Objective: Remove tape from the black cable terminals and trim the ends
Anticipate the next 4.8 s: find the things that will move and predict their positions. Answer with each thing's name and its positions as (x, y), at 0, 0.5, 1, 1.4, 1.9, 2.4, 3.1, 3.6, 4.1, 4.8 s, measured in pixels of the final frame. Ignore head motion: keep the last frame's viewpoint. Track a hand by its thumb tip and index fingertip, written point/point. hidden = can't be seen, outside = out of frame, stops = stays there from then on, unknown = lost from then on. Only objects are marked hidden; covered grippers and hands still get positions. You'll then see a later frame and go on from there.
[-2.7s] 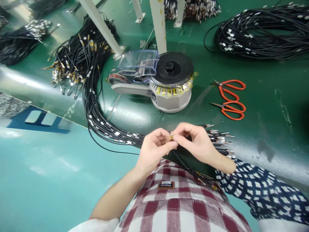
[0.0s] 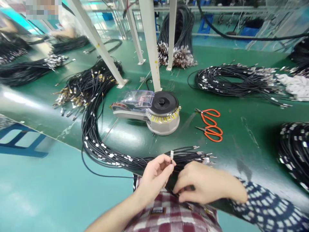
black cable with metal terminal: (172, 157) (171, 157) (171, 154) (174, 156) (175, 156) (174, 156) (172, 158) (170, 158) (166, 157) (190, 195)
small piece of yellow tape: hidden (179, 106) (178, 152) (175, 158) (175, 158) (174, 158) (172, 160) (170, 159) (166, 157) hidden
left hand: (176, 163)/(174, 166) (178, 165)/(170, 169) (177, 161)/(173, 157) (178, 166)/(176, 153) (177, 167)/(177, 154) (176, 160)/(173, 157) (175, 162)/(173, 168) (174, 163)/(169, 167) (171, 159)/(172, 166) (190, 194)/(186, 193)

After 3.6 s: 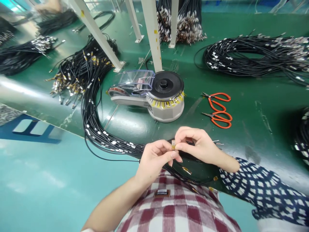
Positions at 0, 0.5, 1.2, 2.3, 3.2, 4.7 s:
black cable with metal terminal: (174, 146) (170, 145) (195, 181) hidden hidden hidden
black cable with metal terminal: hidden hidden hidden (200, 146) (176, 145) (181, 143)
small piece of yellow tape: hidden hidden hidden hidden (183, 94) (209, 113)
left hand: (179, 151)/(173, 155) (176, 147)/(176, 154) (195, 180)/(190, 179) (202, 149)/(200, 152) (179, 149)/(179, 152) (185, 147)/(182, 147)
right hand: (174, 146)/(178, 149) (170, 142)/(171, 145) (203, 132)/(201, 132) (202, 142)/(202, 144) (184, 87)/(184, 97) (208, 123)/(209, 118)

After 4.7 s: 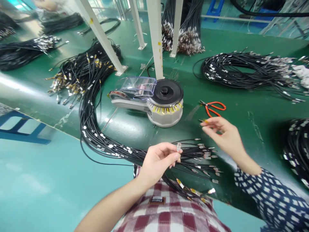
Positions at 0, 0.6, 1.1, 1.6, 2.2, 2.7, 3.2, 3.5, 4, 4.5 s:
orange-handled scissors: (215, 128) (215, 147) (225, 176) (224, 180) (222, 185) (222, 187) (222, 188) (222, 189) (220, 185) (221, 188)
black cable with metal terminal: (179, 149) (199, 170) (193, 170) (192, 172) (191, 174) (192, 177) stops
small piece of yellow tape: (205, 122) (217, 141) (219, 154) (214, 162) (208, 171) (209, 171) (209, 173) (209, 174) (207, 172) (208, 174)
left hand: (182, 154)/(179, 153) (193, 169)/(193, 173) (186, 171)/(190, 171) (187, 176)/(188, 177) (186, 181)/(187, 182) (186, 181)/(187, 184) (187, 183)/(187, 185) stops
right hand: (204, 131)/(206, 126) (218, 149)/(219, 140) (225, 176)/(220, 159) unknown

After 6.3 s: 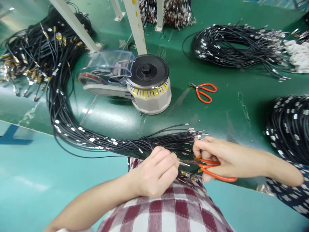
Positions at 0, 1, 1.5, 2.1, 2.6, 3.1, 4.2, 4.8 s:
orange-handled scissors: (209, 167) (211, 167) (210, 168) (211, 168) (209, 168) (205, 111) (204, 107) (204, 107)
black cable with metal terminal: (182, 163) (181, 162) (182, 163) (182, 163) (182, 162) (185, 166) (164, 149) (163, 142)
small piece of yellow tape: (197, 158) (198, 156) (199, 158) (199, 157) (198, 158) hidden (186, 126) (167, 143)
left hand: (176, 171)/(176, 172) (176, 171)/(175, 175) (177, 170)/(174, 176) (177, 171)/(175, 176) (176, 171)/(175, 174) (176, 159)/(180, 161) (171, 151)/(165, 160) (169, 148)/(163, 138)
right hand: (203, 172)/(206, 162) (206, 171)/(207, 161) (206, 169)/(209, 163) (209, 169)/(209, 163) (202, 173)/(206, 161) (199, 112)/(206, 104) (188, 128)/(186, 131) (165, 144)/(171, 148)

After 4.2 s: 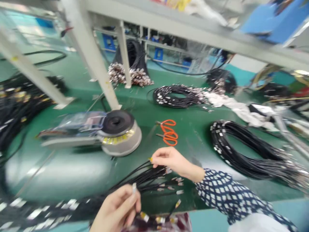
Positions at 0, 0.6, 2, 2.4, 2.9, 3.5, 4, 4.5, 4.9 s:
long bundle of black cables: (31, 213) (31, 213) (31, 213) (31, 213) (31, 213) (31, 213) (31, 213) (31, 213) (16, 213)
black cable with metal terminal: (134, 189) (132, 181) (133, 183) (132, 181) (132, 182) (132, 180) (127, 182) (138, 193) (147, 210)
small piece of yellow tape: (151, 159) (135, 180) (134, 184) (133, 182) (132, 182) (131, 181) (127, 183) (138, 193) hidden
left hand: (140, 188)/(137, 202) (137, 185)/(132, 177) (138, 187)/(133, 178) (136, 185)/(132, 179) (135, 184)/(131, 191) (137, 186)/(132, 185) (131, 184)/(129, 191) (142, 196)/(140, 202) (146, 207)/(150, 201)
right hand: (152, 160)/(153, 163) (133, 182)/(140, 185) (137, 182)/(142, 186) (135, 180)/(138, 186) (132, 180)/(136, 186) (134, 181)/(136, 182) (126, 184)/(128, 181) (142, 158)/(142, 162) (160, 191)/(160, 183)

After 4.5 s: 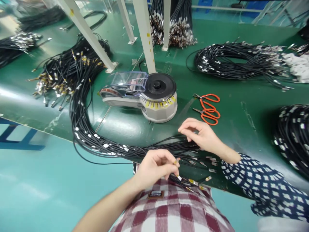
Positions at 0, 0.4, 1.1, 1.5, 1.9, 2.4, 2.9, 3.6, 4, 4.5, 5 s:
orange-handled scissors: (208, 115) (208, 115) (208, 115) (208, 115) (208, 115) (208, 115) (208, 115) (208, 115) (209, 118) (217, 173) (216, 175)
black cable with metal terminal: (177, 160) (181, 175) hidden hidden hidden hidden hidden hidden hidden hidden hidden
black cable with metal terminal: hidden hidden (212, 153) (212, 153) (225, 154) (194, 148) (186, 152) (182, 141) (189, 157) (187, 168) (186, 172)
left hand: (181, 165)/(177, 168) (181, 173)/(184, 169) (173, 165)/(176, 162) (180, 152)/(178, 154) (182, 155)/(179, 157) (182, 159)/(183, 153) (190, 146)/(184, 152) (187, 145)/(186, 151) (191, 161)/(194, 161) (182, 168)/(188, 168) (180, 172)/(187, 172)
right hand: (181, 131)/(180, 134) (194, 165)/(195, 158) (191, 133)/(188, 131) (212, 141)/(207, 143) (221, 163)/(215, 154) (192, 152)/(186, 158) (184, 155)/(177, 159) (188, 159)/(187, 160) (216, 119)/(212, 115) (214, 180)/(210, 171) (211, 170)/(224, 173)

